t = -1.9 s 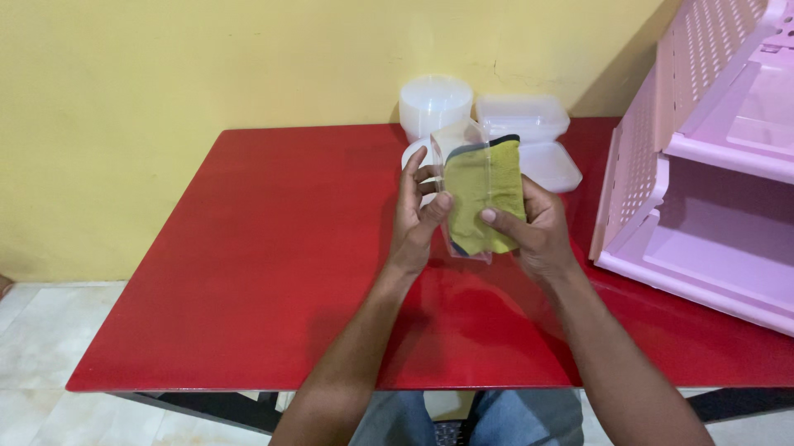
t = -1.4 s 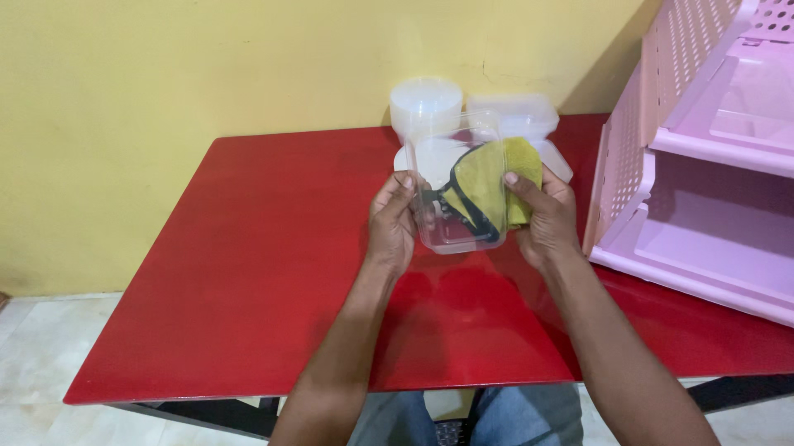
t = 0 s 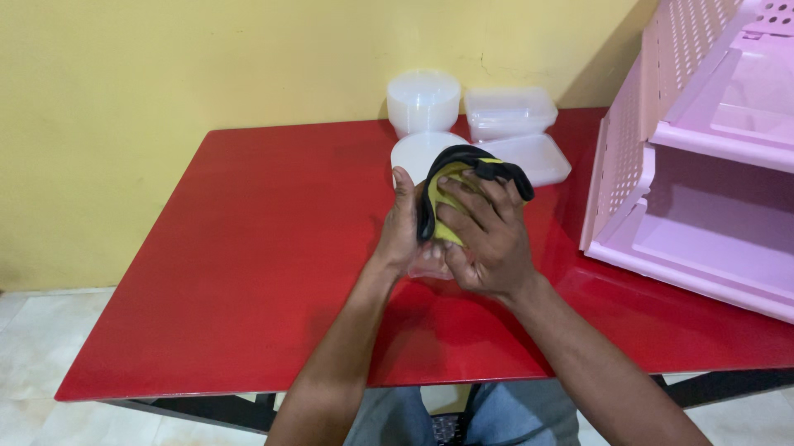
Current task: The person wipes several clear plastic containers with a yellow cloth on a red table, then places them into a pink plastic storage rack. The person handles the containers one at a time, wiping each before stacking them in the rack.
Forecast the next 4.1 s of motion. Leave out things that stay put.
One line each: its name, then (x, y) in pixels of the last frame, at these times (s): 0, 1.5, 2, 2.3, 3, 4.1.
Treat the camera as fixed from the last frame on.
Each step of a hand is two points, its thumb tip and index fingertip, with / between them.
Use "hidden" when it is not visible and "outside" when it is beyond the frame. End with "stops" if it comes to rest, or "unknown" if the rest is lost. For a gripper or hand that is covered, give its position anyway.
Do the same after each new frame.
yellow cloth with black trim: (465, 192) (496, 179) (492, 177) (500, 179) (505, 166) (483, 166)
clear rectangular plastic container: (440, 229) (457, 230) (454, 229) (454, 225) (466, 199) (449, 205)
left hand: (389, 173)/(460, 183) (450, 201)/(478, 204) (456, 202)/(480, 208) (455, 207)/(478, 212) (439, 226)/(462, 175) (429, 209)/(445, 205)
right hand: (449, 241)/(441, 215) (509, 185)/(497, 166) (506, 193)/(492, 167) (510, 186)/(499, 165) (504, 192)/(509, 159) (488, 215)/(465, 183)

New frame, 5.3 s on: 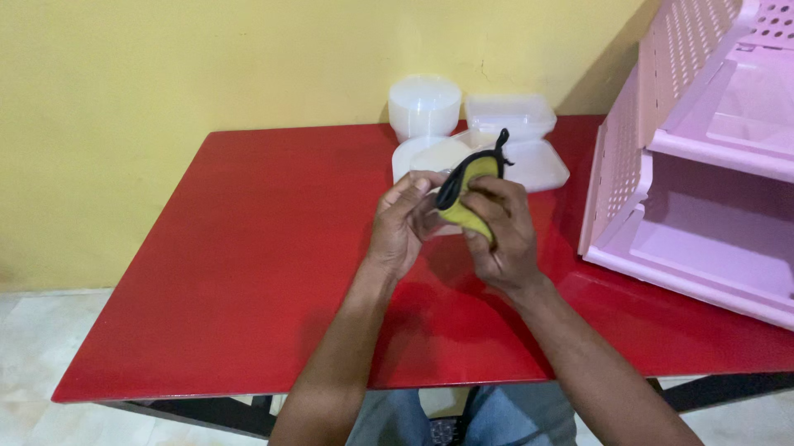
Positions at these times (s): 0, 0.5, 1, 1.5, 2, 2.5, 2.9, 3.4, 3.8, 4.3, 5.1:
yellow cloth with black trim: (471, 190) (486, 179) (524, 166) (592, 159) (591, 154) (586, 156) (578, 158) (585, 159) (579, 154) (456, 212) (422, 213)
clear rectangular plastic container: (450, 186) (448, 179) (464, 175) (484, 243) (468, 254) stops
clear rectangular plastic lid: (531, 164) (531, 164) (531, 164) (531, 164) (531, 164) (531, 164) (531, 164) (531, 164) (539, 133) (449, 184) (427, 203)
left hand: (423, 179)/(442, 183) (391, 168)/(414, 176) (399, 175)/(424, 189) (459, 258)/(466, 259) (464, 209)/(468, 208) (503, 188)/(483, 152) (495, 190)/(476, 145) (509, 165)/(492, 129) (518, 144)/(501, 127) (411, 175)/(466, 174) (389, 171)/(447, 165)
right hand: (465, 224)/(465, 199) (476, 214)/(474, 189) (514, 192)/(520, 172) (607, 156)/(611, 141) (603, 153)/(604, 139) (597, 154)/(598, 142) (589, 155)/(590, 148) (598, 157)/(601, 143) (586, 157)/(593, 142) (447, 257)/(439, 236) (419, 266)/(401, 243)

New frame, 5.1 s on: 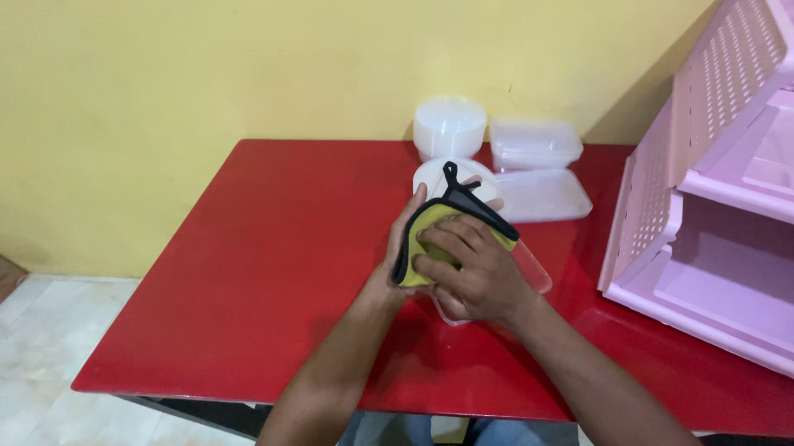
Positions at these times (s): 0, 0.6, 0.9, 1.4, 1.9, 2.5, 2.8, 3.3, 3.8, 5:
yellow cloth with black trim: (444, 233) (446, 234) (455, 220) (436, 243) (456, 219) (485, 194) (485, 198) (483, 195) (486, 193) (459, 207)
clear rectangular plastic lid: (449, 223) (454, 228) (449, 235) (447, 230) (447, 235) (441, 236) (434, 225) (427, 217) (435, 225) (441, 229)
left hand: (415, 188)/(473, 187) (422, 187)/(482, 189) (427, 182)/(478, 196) (411, 178)/(474, 178) (427, 177)/(480, 191) (431, 184)/(471, 183) (408, 179)/(468, 174) (397, 175)/(460, 165) (411, 179)/(467, 177) (423, 179)/(471, 182)
right hand: (437, 286)/(421, 261) (439, 280)/(423, 260) (441, 258)/(436, 241) (433, 288)/(416, 271) (449, 261)/(438, 245) (476, 234)/(465, 215) (487, 230)/(475, 213) (483, 233)/(469, 214) (481, 234)/(466, 212) (456, 242)/(435, 221)

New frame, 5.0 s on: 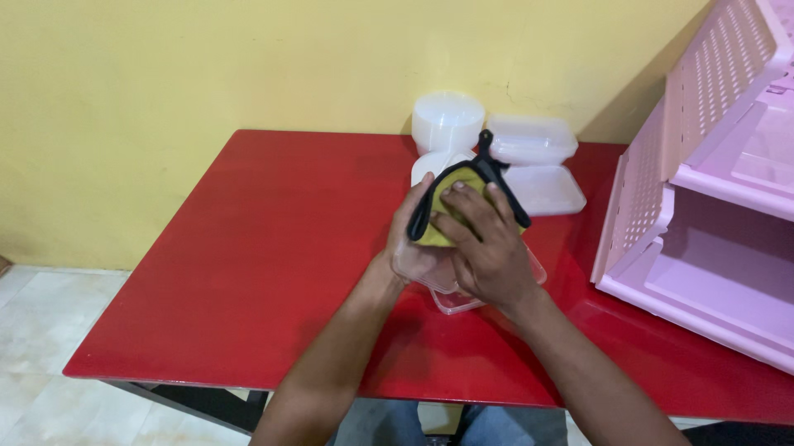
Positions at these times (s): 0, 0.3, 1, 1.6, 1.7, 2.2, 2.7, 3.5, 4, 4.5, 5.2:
yellow cloth with black trim: (459, 201) (434, 221) (451, 214) (446, 208) (441, 218) (500, 168) (506, 178) (449, 203) (440, 209) (430, 213) (436, 209)
clear rectangular plastic lid: (440, 224) (444, 215) (416, 198) (438, 205) (428, 198) (451, 215) (458, 215) (444, 206) (448, 210) (444, 204) (442, 208)
left hand: (423, 174)/(470, 178) (410, 167)/(469, 163) (368, 159)/(429, 147) (394, 160)/(446, 159) (378, 158)/(438, 155) (410, 175)/(467, 160) (447, 195)/(430, 166) (400, 169)/(459, 169) (415, 183)/(460, 182) (404, 175)/(461, 183) (408, 181)/(455, 179)
right hand: (456, 235)/(436, 213) (428, 262)/(409, 246) (454, 249)/(442, 237) (448, 253)/(417, 234) (445, 264)/(415, 248) (520, 199)/(508, 171) (514, 198)/(512, 177) (459, 245)/(441, 204) (447, 253)/(418, 214) (444, 260)/(414, 223) (443, 253)/(416, 218)

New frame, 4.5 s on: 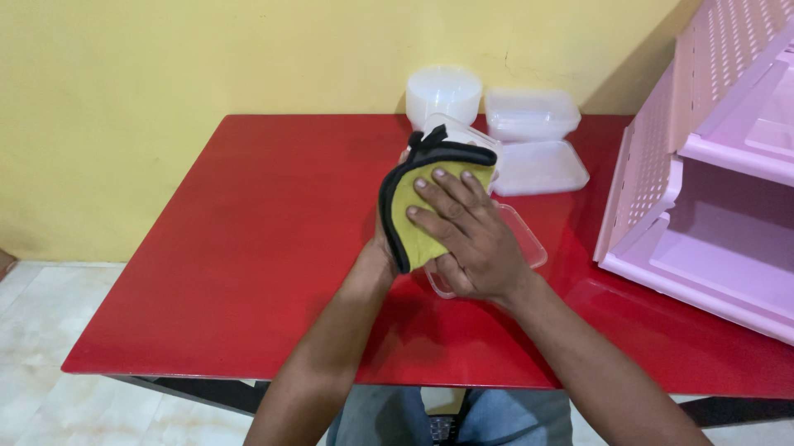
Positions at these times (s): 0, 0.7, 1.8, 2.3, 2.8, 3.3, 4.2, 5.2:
yellow cloth with black trim: (429, 198) (435, 193) (407, 223) (463, 171) (426, 199) (423, 200) (462, 172) (471, 172)
clear rectangular plastic lid: (444, 188) (442, 192) (428, 181) (445, 209) (425, 177) (412, 178) (450, 202) (445, 205)
left hand: (402, 158)/(462, 165) (406, 164)/(456, 162) (369, 153)/(440, 141) (414, 162)/(459, 157) (369, 140)/(434, 131) (354, 148)/(419, 134) (414, 160)/(460, 156) (416, 161)/(465, 161)
right hand: (445, 247)/(413, 209) (443, 239)/(415, 204) (440, 269)/(394, 241) (473, 221)/(445, 178) (453, 242)/(413, 209) (452, 234)/(412, 211) (479, 216)/(450, 178) (484, 218)/(458, 185)

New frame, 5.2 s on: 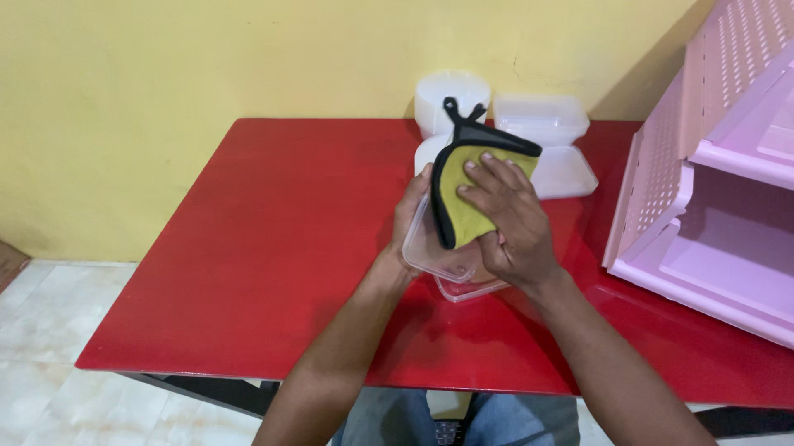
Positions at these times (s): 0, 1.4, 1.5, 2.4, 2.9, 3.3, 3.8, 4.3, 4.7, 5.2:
yellow cloth with black trim: (478, 177) (564, 253) (562, 254) (568, 263) stops
clear rectangular plastic container: (486, 258) (486, 258) (486, 258) (496, 254) (497, 185) (473, 170) (483, 167) (472, 177) (487, 217) (498, 235)
clear rectangular plastic lid: (452, 209) (489, 244) (488, 246) (485, 248) (488, 182) (465, 166) (476, 165) (465, 174) (475, 230) (479, 248)
left hand: (422, 165)/(471, 165) (504, 278)/(498, 226) (503, 281)/(499, 227) (508, 267)/(503, 220) (441, 174)/(429, 163) (410, 166)/(418, 164) (446, 181)/(437, 168) (394, 162)/(420, 163) (407, 171)/(429, 177) (448, 189)/(447, 196)
right hand: (490, 222)/(464, 189) (556, 195)/(567, 215) (551, 210)/(568, 216) (515, 216)/(506, 213) (547, 174)/(541, 159) (501, 192)/(523, 143) (497, 195)/(521, 147) (497, 191)/(521, 138) (543, 176)/(517, 146) (525, 179)/(498, 188)

